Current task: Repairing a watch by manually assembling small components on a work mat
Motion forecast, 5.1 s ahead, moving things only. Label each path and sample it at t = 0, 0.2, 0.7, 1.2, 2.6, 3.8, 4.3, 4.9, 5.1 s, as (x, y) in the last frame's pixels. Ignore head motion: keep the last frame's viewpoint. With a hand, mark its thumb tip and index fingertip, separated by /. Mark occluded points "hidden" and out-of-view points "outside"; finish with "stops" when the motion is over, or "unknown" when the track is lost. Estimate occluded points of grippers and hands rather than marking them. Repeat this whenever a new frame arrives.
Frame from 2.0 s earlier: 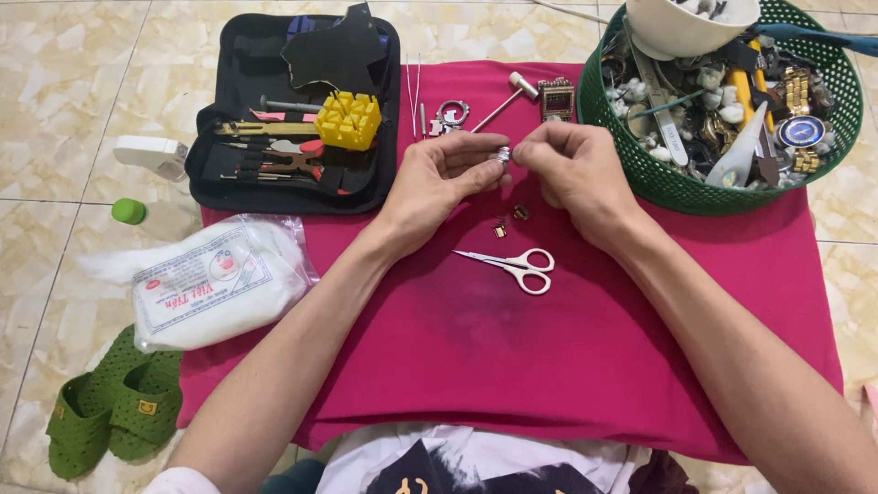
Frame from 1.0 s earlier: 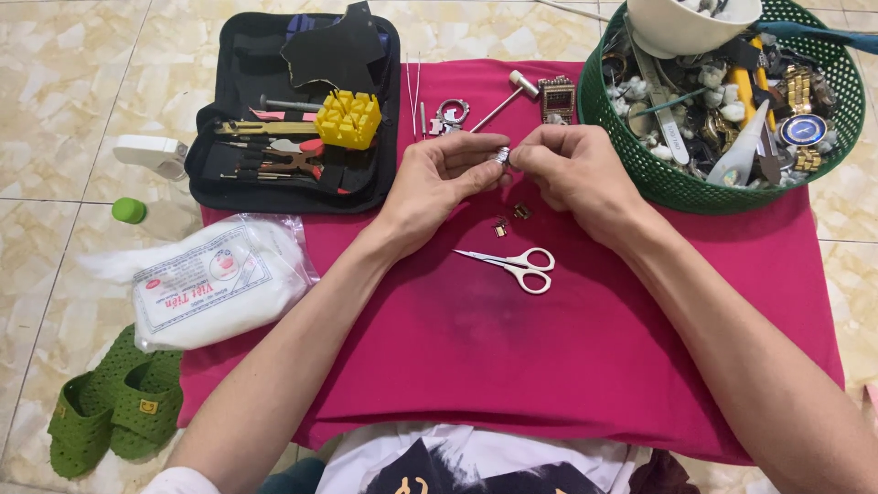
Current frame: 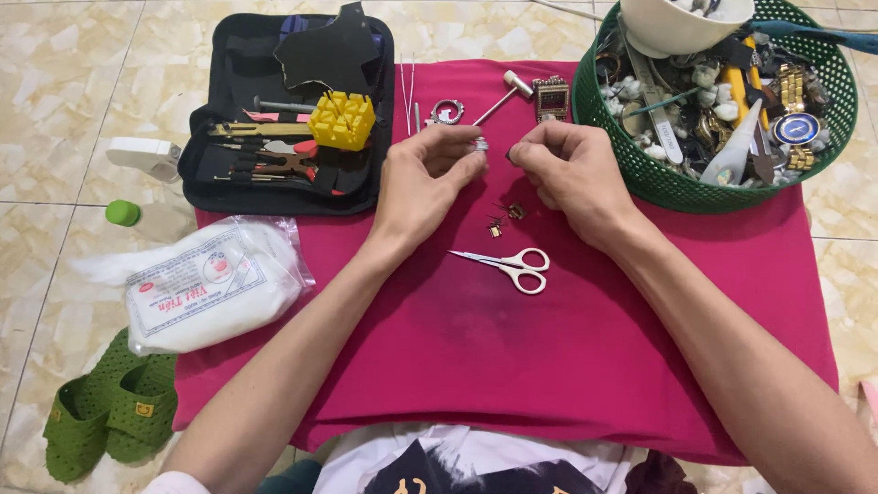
small silver watch clasp piece: (481, 144) (451, 132) (449, 126) (497, 153) stops
left hand: (488, 157)/(481, 130) (457, 144)/(453, 116) (450, 141)/(449, 112) (507, 166)/(492, 136) (500, 163)/(496, 142) stops

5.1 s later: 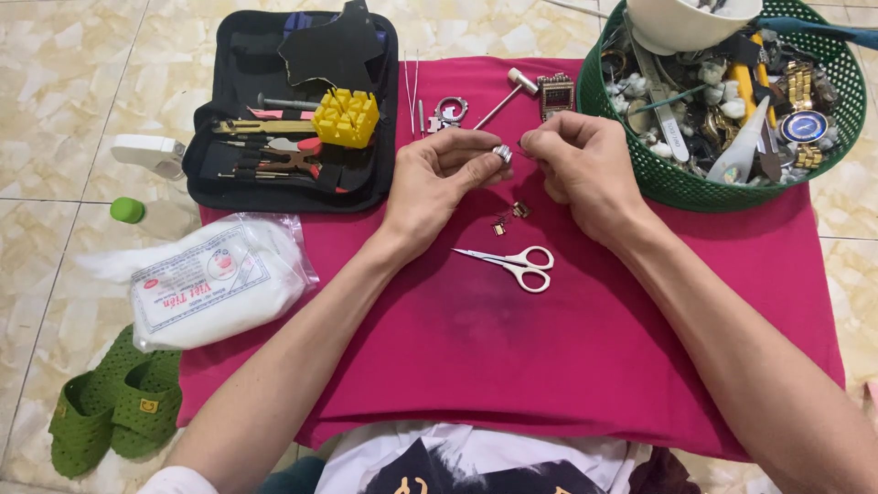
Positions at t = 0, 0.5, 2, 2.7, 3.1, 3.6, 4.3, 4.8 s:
right hand: (524, 141)/(525, 152) (516, 149)/(523, 162) (515, 144)/(520, 158) (508, 156)/(513, 168) (512, 152)/(513, 163) (516, 150)/(517, 160) (514, 145)/(517, 157) (511, 152)/(513, 160)

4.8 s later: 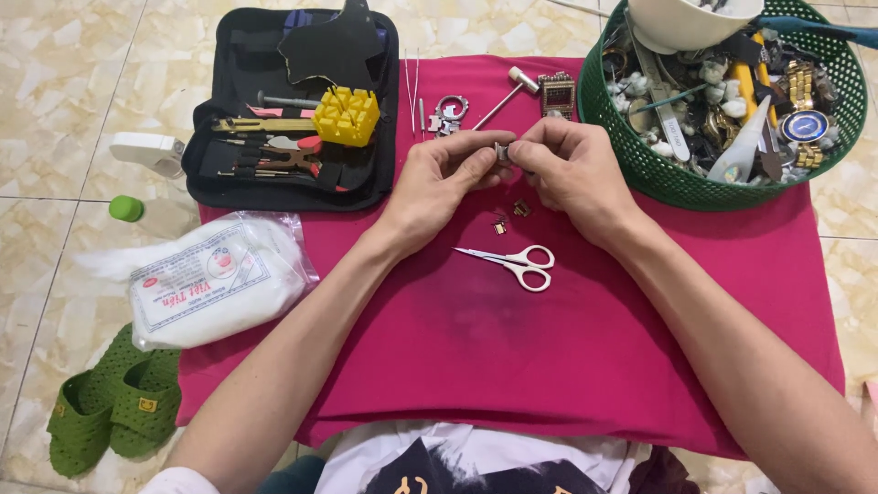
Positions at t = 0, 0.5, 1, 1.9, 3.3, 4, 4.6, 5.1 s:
left hand: (497, 149)/(513, 131) (502, 154)/(505, 130) (504, 156)/(506, 134) (502, 157)/(505, 134) (502, 155)/(502, 134) stops

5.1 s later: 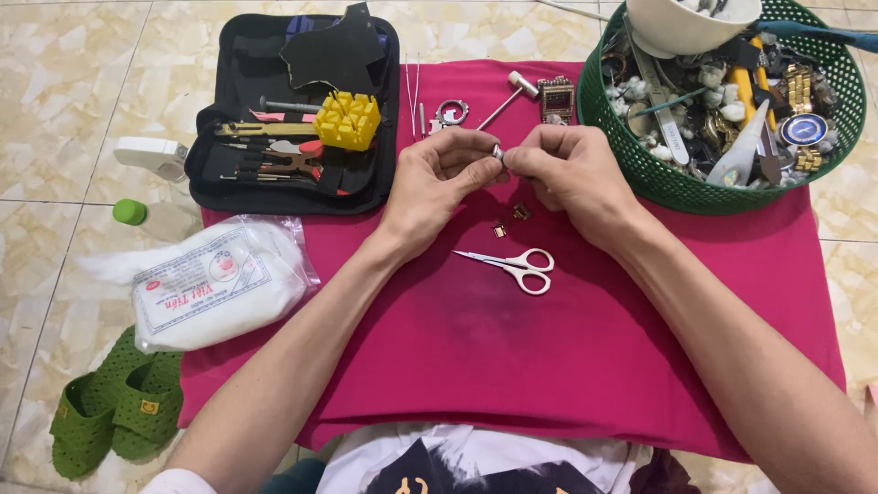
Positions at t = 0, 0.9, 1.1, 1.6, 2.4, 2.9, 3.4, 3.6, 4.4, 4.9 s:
right hand: (505, 158)/(516, 171) (514, 151)/(515, 163) (507, 154)/(510, 166) (510, 151)/(512, 166) (513, 148)/(513, 162) (520, 143)/(518, 155) (517, 154)/(514, 163) (514, 153)/(511, 161) (508, 154)/(511, 166) (511, 147)/(515, 163)

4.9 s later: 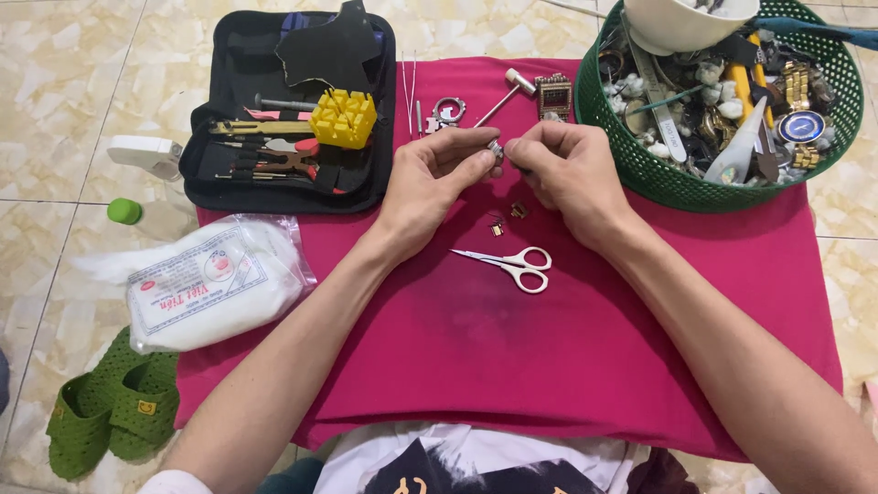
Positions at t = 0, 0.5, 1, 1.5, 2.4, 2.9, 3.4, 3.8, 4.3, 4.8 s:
small silver watch clasp piece: (495, 150) (497, 152) (493, 153) (494, 145) (495, 145) (488, 140) (455, 125) (462, 133) (473, 138) (467, 140)
small black sandpaper strip: hidden hidden (502, 148) (517, 138) (515, 136) (515, 149) (500, 169) (508, 165) stops
metal tweezers: hidden hidden hidden hidden hidden hidden (562, 130) (562, 133) (545, 143) (522, 141)
small cotton wad: (551, 117) (551, 117) (551, 117) (551, 117) (551, 117) (551, 117) (551, 117) (551, 117) (527, 137) (502, 143)
left hand: (494, 156)/(497, 130) (494, 156)/(498, 134) (487, 150)/(500, 129) (495, 153)/(496, 131) (497, 153)/(497, 132) (493, 149)/(491, 127) (461, 137)/(458, 113) (463, 140)/(463, 117) (478, 148)/(478, 124) (469, 149)/(472, 126)
right hand: (508, 145)/(512, 161) (507, 149)/(511, 165) (510, 146)/(505, 156) (525, 129)/(522, 145) (521, 128)/(518, 142) (518, 137)/(516, 150) (507, 158)/(508, 167) (563, 162)/(579, 146) (569, 157)/(575, 154) (544, 154)/(540, 147)

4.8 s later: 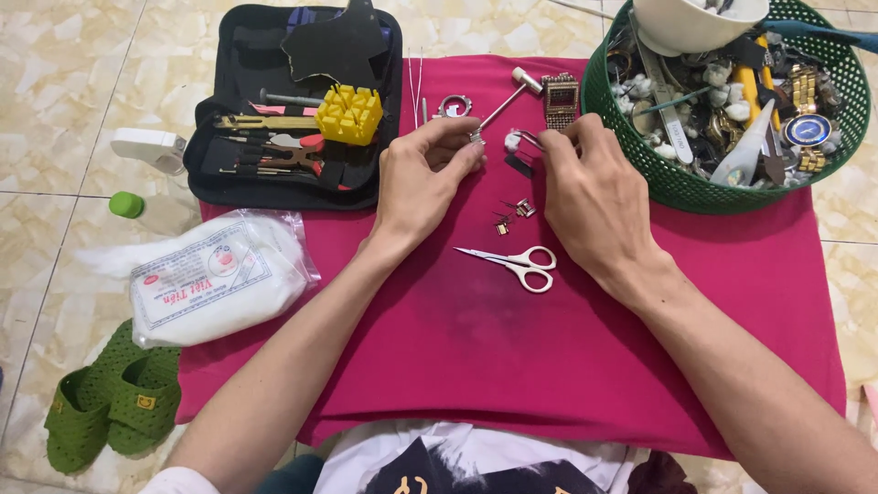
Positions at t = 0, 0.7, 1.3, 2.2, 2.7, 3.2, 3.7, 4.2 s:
metal tweezers: (532, 140) (505, 150) (510, 151) (518, 141) (509, 143) (516, 141) (509, 143) (507, 147)
small cotton wad: (512, 141) (485, 140) (490, 136) (496, 134) (488, 138) (495, 131) (487, 133) (489, 138)
left hand: (478, 147)/(481, 124) (489, 154)/(490, 129) (496, 150)/(494, 129) (497, 148)/(493, 128) (497, 153)/(491, 127) (490, 143)/(489, 118) (488, 147)/(491, 118) (492, 151)/(492, 125)
right hand: (554, 154)/(549, 147) (523, 158)/(514, 150) (527, 159)/(514, 147) (539, 152)/(524, 142) (528, 154)/(515, 145) (537, 147)/(521, 136) (533, 151)/(514, 140) (526, 155)/(510, 144)

